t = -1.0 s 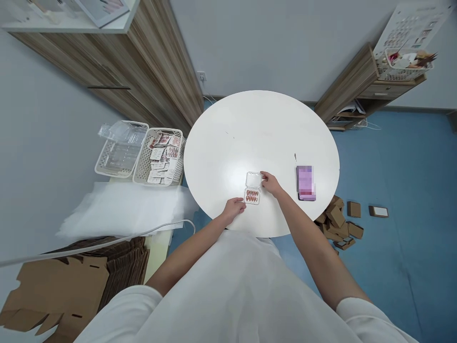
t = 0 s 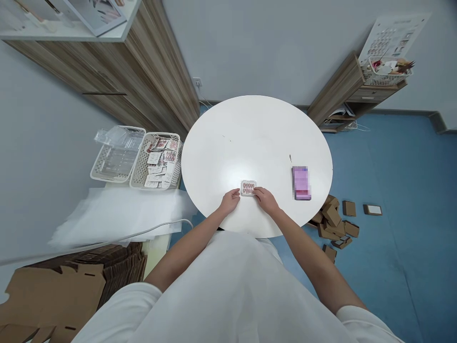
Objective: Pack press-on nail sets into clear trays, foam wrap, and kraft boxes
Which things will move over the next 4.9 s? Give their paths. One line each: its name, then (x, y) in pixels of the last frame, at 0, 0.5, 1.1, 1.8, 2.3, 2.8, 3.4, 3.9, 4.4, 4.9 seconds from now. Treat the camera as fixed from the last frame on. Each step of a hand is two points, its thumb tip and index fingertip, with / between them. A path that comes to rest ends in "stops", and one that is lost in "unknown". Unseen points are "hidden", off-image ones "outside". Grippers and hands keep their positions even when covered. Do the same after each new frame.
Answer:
clear plastic case of press-on nails: (248, 189) (248, 189) (248, 188) (248, 189) (247, 189) (228, 186) (207, 172) (207, 170) stops
left hand: (240, 199)/(240, 190) (241, 198)/(240, 192) (243, 194)/(241, 194) (237, 192)/(238, 190) (241, 193)/(245, 190) (218, 190)/(222, 185) (195, 176)/(199, 171) (194, 175)/(196, 169) (185, 188)/(186, 182) (140, 223)/(133, 219)
right hand: (256, 196)/(250, 195) (256, 195)/(256, 192) (255, 194)/(257, 193) (260, 195)/(258, 191) (257, 196)/(253, 189) (232, 192)/(230, 184) (207, 178)/(205, 172) (207, 176)/(205, 171) (202, 180)/(201, 172) (167, 215)/(163, 212)

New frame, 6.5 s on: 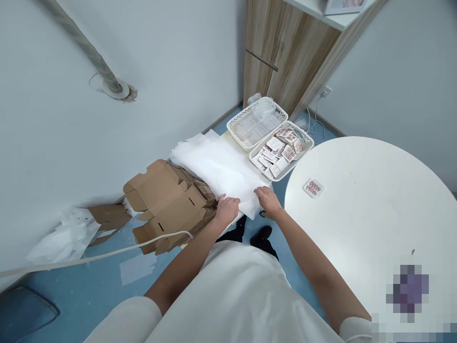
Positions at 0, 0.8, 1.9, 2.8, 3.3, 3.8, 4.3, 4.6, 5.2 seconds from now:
clear plastic case of press-on nails: (313, 188) (313, 188) (313, 188) (314, 188) (309, 188) (314, 194) (337, 237) (337, 249) (337, 250)
white foam wrap sheet: (223, 171) (365, 235) (352, 241) (343, 240) stops
left hand: (237, 207)/(240, 204) (346, 213)/(350, 216) (333, 252)/(336, 245) (323, 212)/(321, 199) (305, 175)/(303, 180) (310, 181)/(311, 188) (340, 226)/(334, 231) (344, 240)/(336, 243) (340, 240)/(332, 243)
right hand: (262, 195)/(254, 194) (394, 252)/(380, 240) (359, 274)/(354, 264) (357, 241)/(355, 232) (323, 203)/(322, 195) (323, 210)/(323, 199) (347, 262)/(349, 246) (350, 277)/(350, 259) unknown

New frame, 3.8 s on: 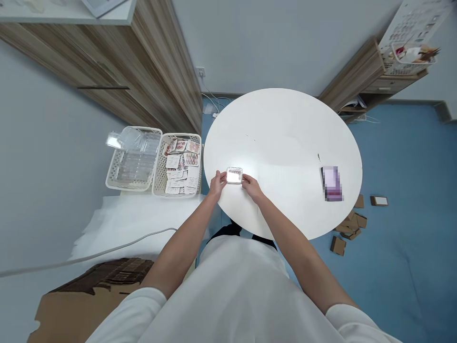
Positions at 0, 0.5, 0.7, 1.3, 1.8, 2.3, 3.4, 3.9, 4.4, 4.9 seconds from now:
clear plastic case of press-on nails: (234, 175) (270, 194) (278, 201) (278, 201) (278, 201) (278, 201) (278, 201) (280, 200) (279, 199) (281, 207)
left hand: (217, 172)/(227, 174) (258, 190)/(263, 193) (270, 196)/(272, 199) (269, 197)/(271, 200) (270, 199)/(270, 201) (273, 219)/(271, 216) (272, 205)/(271, 201) (280, 211)/(281, 207) (279, 209)/(279, 204) (282, 216)/(283, 209)
right hand: (243, 186)/(239, 176) (284, 208)/(280, 194) (294, 215)/(288, 201) unknown

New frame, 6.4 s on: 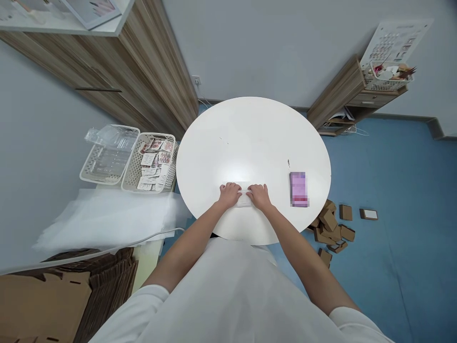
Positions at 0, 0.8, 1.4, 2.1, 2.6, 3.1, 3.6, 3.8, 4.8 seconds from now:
clear plastic case of press-on nails: (243, 194) (243, 198) (243, 198) (240, 199) (240, 201) (242, 202) (246, 203) stops
left hand: (240, 193)/(240, 192) (241, 206)/(245, 198) (241, 206)/(244, 199) (230, 205)/(219, 197) unknown
right hand: (248, 192)/(248, 192) (266, 211)/(271, 204) (258, 197)/(259, 195) (250, 202)/(248, 196) (249, 207)/(247, 200) (248, 207)/(247, 200) (251, 204)/(250, 201) (248, 201)/(251, 201) (249, 215)/(246, 207)

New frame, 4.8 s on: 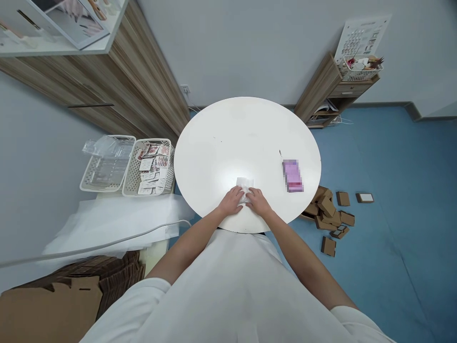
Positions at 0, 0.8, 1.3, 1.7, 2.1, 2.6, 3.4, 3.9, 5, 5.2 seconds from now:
clear plastic case of press-on nails: (244, 193) (241, 194) (240, 190) (241, 190) (241, 191) (241, 191) (213, 180) (200, 170) stops
white foam wrap sheet: (244, 189) (241, 193) (240, 190) (241, 190) (241, 191) (241, 191) (213, 180) (200, 170) stops
left hand: (242, 208)/(247, 196) (239, 198)/(238, 192) (236, 192)/(232, 191) (236, 192)/(231, 192) (234, 194)/(228, 192) (230, 193)/(228, 192) (206, 183)/(206, 180) (194, 175)/(195, 172) (186, 192)/(186, 188) (184, 203)/(184, 200)
right hand: (247, 205)/(245, 198) (246, 196)/(244, 193) (249, 188)/(253, 180) (249, 199)/(248, 193) (251, 200)/(253, 193) (251, 197)/(250, 189) (217, 187)/(219, 178) (202, 179)/(204, 170) (218, 196)/(220, 191) (213, 203)/(212, 200)

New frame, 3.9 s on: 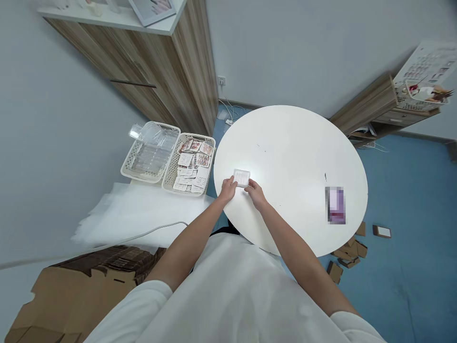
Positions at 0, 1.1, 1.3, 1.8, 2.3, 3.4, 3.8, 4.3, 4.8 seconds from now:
flat kraft box blank: (75, 305) (75, 305) (75, 305) (75, 305) (87, 309) (73, 317) (88, 298) (142, 265) (245, 233)
left hand: (236, 182)/(234, 178) (226, 198)/(225, 194) (224, 211)/(223, 207) (176, 291)/(172, 284) outside outside outside (104, 329)/(100, 305) (215, 265)/(208, 240)
right hand: (246, 190)/(247, 179) (260, 212)/(260, 205) (255, 218)/(252, 214) (200, 269)/(197, 258) (129, 281)/(115, 269) (79, 317)/(87, 300) (123, 290)/(130, 275) (190, 266)/(195, 255) (286, 257)/(283, 240)

